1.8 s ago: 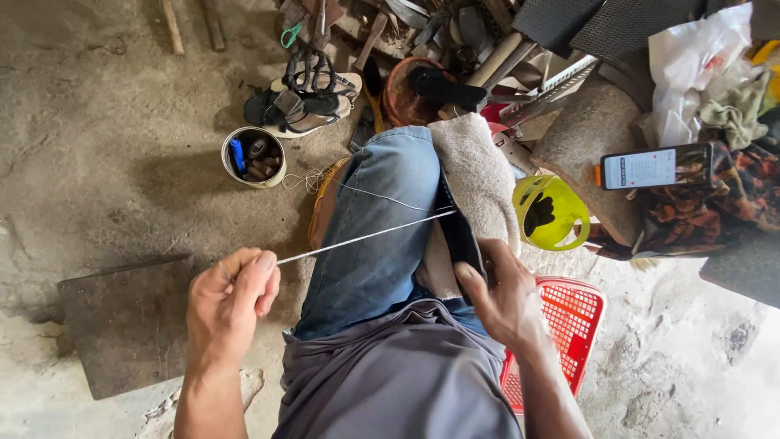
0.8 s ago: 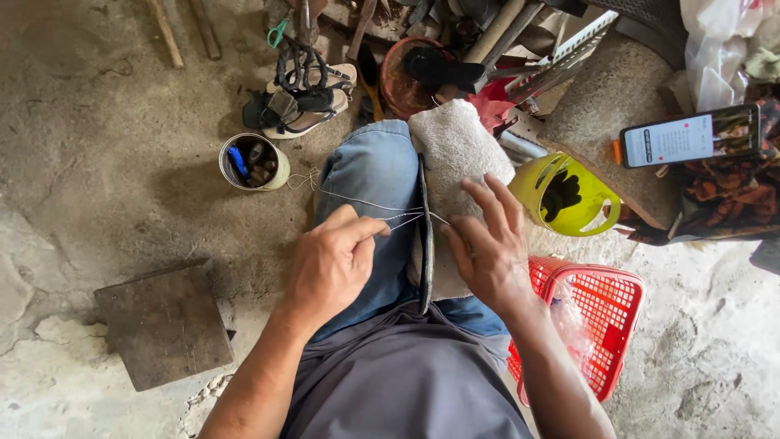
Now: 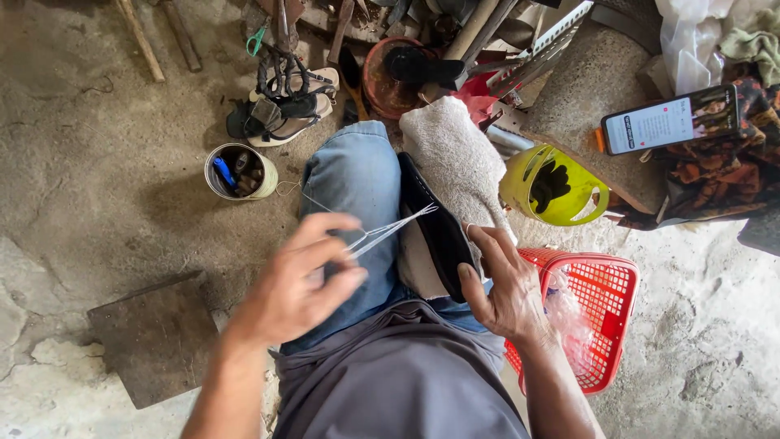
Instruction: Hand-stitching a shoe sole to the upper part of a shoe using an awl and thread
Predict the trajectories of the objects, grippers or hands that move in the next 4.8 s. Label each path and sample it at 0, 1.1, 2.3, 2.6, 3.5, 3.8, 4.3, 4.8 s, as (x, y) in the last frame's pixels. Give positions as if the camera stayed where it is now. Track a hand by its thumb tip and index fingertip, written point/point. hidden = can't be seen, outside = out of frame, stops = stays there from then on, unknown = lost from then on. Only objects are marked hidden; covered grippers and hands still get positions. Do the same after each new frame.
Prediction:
black shoe sole: (440, 228) (443, 228) (416, 231) (416, 231) (433, 230) (439, 221) (462, 224) (465, 221)
white stitching thread: (390, 228) (397, 235) (432, 218) (415, 220) (336, 225) (339, 228) (432, 222) (371, 230)
wooden-handled stitching awl: hidden hidden (379, 242) (382, 243) (420, 253) (430, 245) (402, 201) (472, 217)
left hand: (354, 274)/(346, 279) (344, 266)/(361, 254) (386, 244)/(394, 242) (392, 244)/(408, 235) (423, 248)/(438, 228) (431, 245)/(449, 227) (388, 249)/(394, 206) (445, 251)/(468, 224)
right hand: (464, 266)/(467, 228) (473, 262)/(479, 259) (604, 217)/(582, 227) (681, 222)/(662, 246) (428, 310)/(472, 308) (456, 259)/(466, 234) (502, 251)/(493, 230) (505, 244)/(496, 224)

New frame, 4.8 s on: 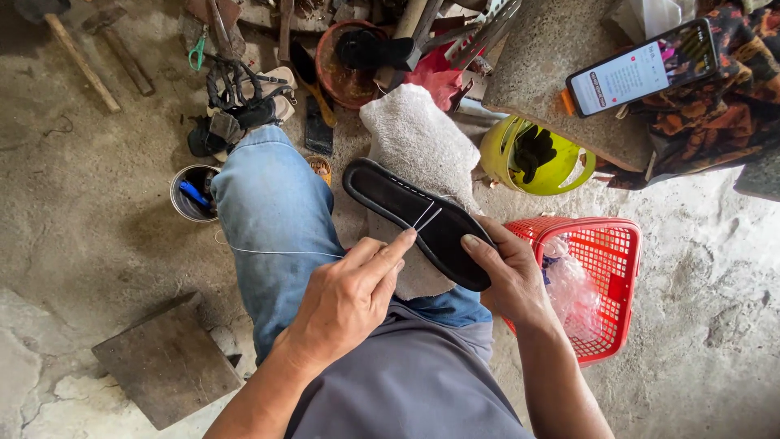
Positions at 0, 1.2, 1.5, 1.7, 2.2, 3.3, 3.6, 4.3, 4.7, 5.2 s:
black shoe sole: (420, 222) (381, 227) (383, 224) (384, 223) (373, 233) (367, 234) (367, 234) (367, 234) (367, 234) (376, 230)
white stitching thread: (311, 254) (400, 221) (399, 220) (400, 213) (406, 211) (369, 206) (377, 210) (341, 221) (334, 228) (331, 224)
wooden-handled stitching awl: (418, 222) (368, 223) (377, 216) (392, 207) hidden (351, 213) (349, 214) (284, 260) (269, 270) (283, 269)
left hand: (395, 262)/(414, 230) (336, 256)/(362, 221) (341, 244)/(375, 212) (359, 238)/(386, 206) (342, 224)/(361, 217) (342, 215)/(349, 214) (349, 220)/(347, 217) (315, 252)/(298, 277) (300, 251)/(293, 277) (316, 252)/(304, 282)
right hand: (466, 240)/(457, 218) (397, 277)/(402, 228) (402, 268)/(400, 223) (401, 267)/(401, 221) (477, 203)/(484, 194) (383, 219)/(373, 197) (390, 231)/(382, 199) (429, 218)/(441, 209) (383, 236)/(382, 223) (370, 289)/(387, 222)

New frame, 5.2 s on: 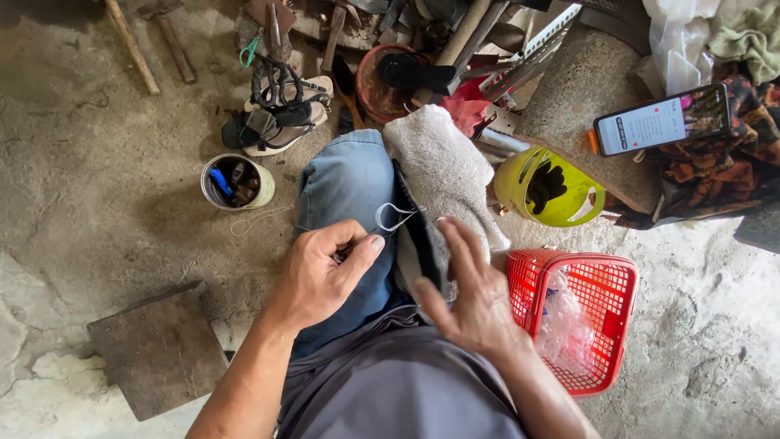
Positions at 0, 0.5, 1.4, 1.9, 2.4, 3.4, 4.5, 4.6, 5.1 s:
black shoe sole: (420, 232) (438, 230) (442, 230) (444, 224) (445, 223) (411, 230) (411, 230) (411, 230) (434, 226)
white stitching thread: (394, 216) (398, 207) (417, 206) (316, 237) (279, 240) (380, 217) (325, 224) (327, 225) (336, 225)
wooden-handled stitching awl: (344, 252) (430, 235) (434, 233) (188, 320) hidden hidden (399, 246) (402, 247) (426, 251)
left hand: (377, 240)/(360, 267) (419, 231)/(420, 227) (419, 227)/(416, 224) (158, 282)/(163, 299) (24, 260)/outside (307, 236)/(303, 204) (405, 245)/(414, 226) (408, 244)/(417, 224) (425, 245)/(435, 225)
right hand: (418, 283)/(439, 222) (454, 264)/(445, 224) (472, 265)/(474, 280) (469, 261)/(480, 280) (475, 257)/(488, 280) (552, 221)/(571, 204) (427, 338)/(442, 239) (421, 329)/(449, 235) (435, 306)/(461, 263)

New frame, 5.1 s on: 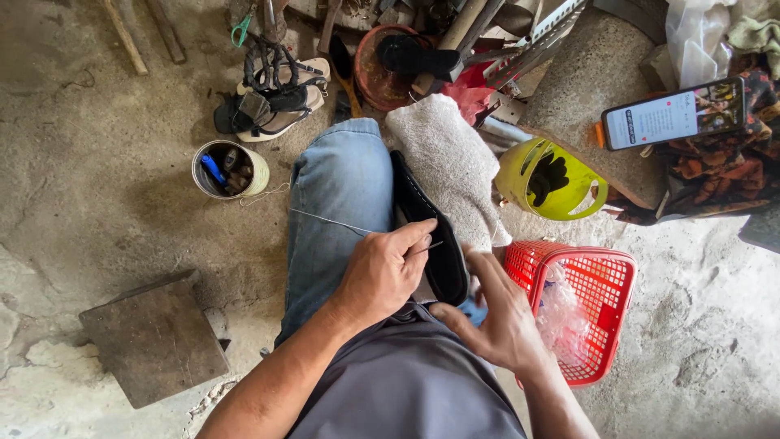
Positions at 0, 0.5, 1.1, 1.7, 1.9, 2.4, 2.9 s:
black shoe sole: (435, 228) (458, 227) (463, 223) (447, 213) (451, 211) (458, 236) (505, 216)
white stitching thread: (331, 221) (437, 233) (383, 220) (473, 232) (484, 228) (427, 229) (396, 215)
wooden-handled stitching awl: (425, 249) (432, 227) (462, 223) (424, 220) (434, 218) (464, 211) (492, 205)
left hand: (425, 243)/(436, 222) (406, 265)/(424, 234) (432, 253)/(458, 232) (388, 242)/(422, 224) (397, 234)/(437, 216) (393, 239)/(415, 205) (299, 239)/(308, 232)
right hand: (434, 307)/(461, 261) (485, 252)/(473, 237) (481, 253)/(474, 231) (443, 260)/(444, 222) (445, 259)/(447, 221) (455, 264)/(460, 232) (531, 238)/(524, 205)

